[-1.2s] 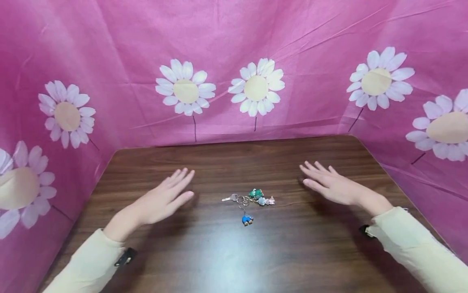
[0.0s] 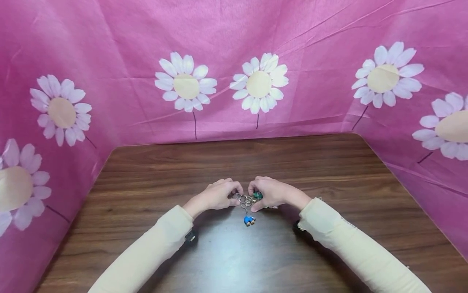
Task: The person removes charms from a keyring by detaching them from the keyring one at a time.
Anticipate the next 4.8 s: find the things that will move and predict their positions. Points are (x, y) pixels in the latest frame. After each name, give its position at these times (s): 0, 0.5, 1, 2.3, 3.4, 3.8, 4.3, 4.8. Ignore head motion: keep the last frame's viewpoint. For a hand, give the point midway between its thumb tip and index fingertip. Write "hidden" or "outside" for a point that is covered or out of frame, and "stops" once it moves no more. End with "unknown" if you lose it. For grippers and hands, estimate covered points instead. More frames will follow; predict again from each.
white and pink figure charm: (270, 205) (271, 207) (272, 210) (257, 213) (277, 211) (276, 211) stops
green figure charm: (257, 195) (257, 196) (258, 197) (252, 206) (250, 219) (244, 219) (247, 213) (246, 211)

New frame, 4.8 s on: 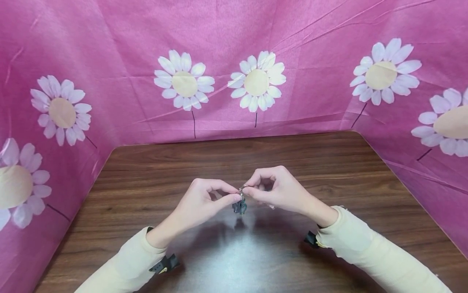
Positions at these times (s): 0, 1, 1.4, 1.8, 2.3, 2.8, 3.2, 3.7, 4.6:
keyring with key and blue charm: (239, 203) (235, 200) (234, 199) (234, 199) (235, 198) (240, 203) (244, 209) (247, 209) (239, 199)
green figure charm: (242, 208) (239, 205) (237, 204) (237, 204) (240, 202) (244, 208) (247, 214) (252, 212) (243, 204)

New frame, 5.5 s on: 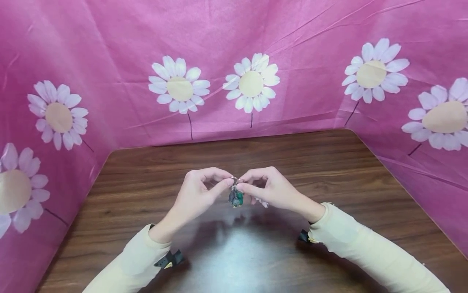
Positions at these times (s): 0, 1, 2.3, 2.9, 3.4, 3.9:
white and pink figure charm: (262, 202) (264, 200) (264, 197) (263, 197) (263, 193) (274, 182)
green figure charm: (239, 199) (246, 202) (244, 200) (241, 200) (237, 201) (235, 208)
left hand: (238, 182) (240, 192) (241, 188) (240, 186) (237, 186) (229, 191)
right hand: (242, 190) (244, 191) (246, 185) (245, 184) (248, 181) (269, 168)

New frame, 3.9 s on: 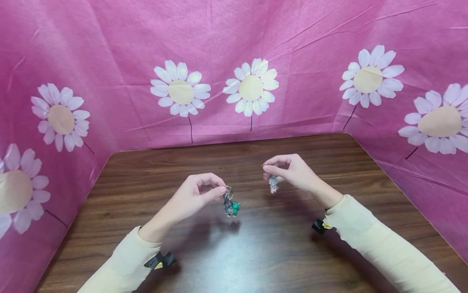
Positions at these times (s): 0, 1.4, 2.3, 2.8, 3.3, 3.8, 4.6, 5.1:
green figure charm: (235, 208) (230, 209) (231, 208) (238, 204) (240, 206) (245, 203) stops
left hand: (229, 192) (224, 194) (226, 193) (237, 187) (238, 190) stops
right hand: (269, 169) (278, 175) (279, 174) (248, 190) (243, 198) (248, 191) stops

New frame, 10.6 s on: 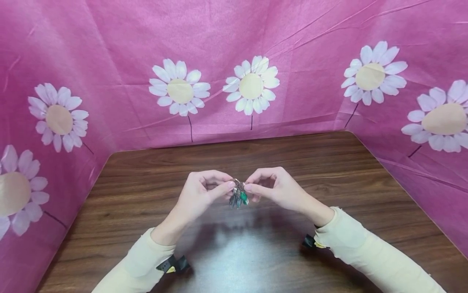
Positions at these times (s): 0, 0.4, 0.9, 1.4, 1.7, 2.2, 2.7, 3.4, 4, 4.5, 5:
keyring with key and blue charm: (236, 195) (236, 194) (234, 197) (232, 203) (233, 206) (232, 205) (233, 205) (232, 206) (237, 205) stops
green figure charm: (244, 198) (246, 203) (263, 189) (297, 196) (302, 192) (298, 189) stops
left hand: (238, 185) (237, 183) (236, 187) (234, 195) (234, 197) (234, 198) (235, 198) (235, 197) (236, 194) (237, 190) (240, 191)
right hand: (251, 190) (252, 191) (269, 178) (301, 180) (305, 179) (300, 177) (300, 176) (300, 175) (283, 178) (244, 201) (242, 200)

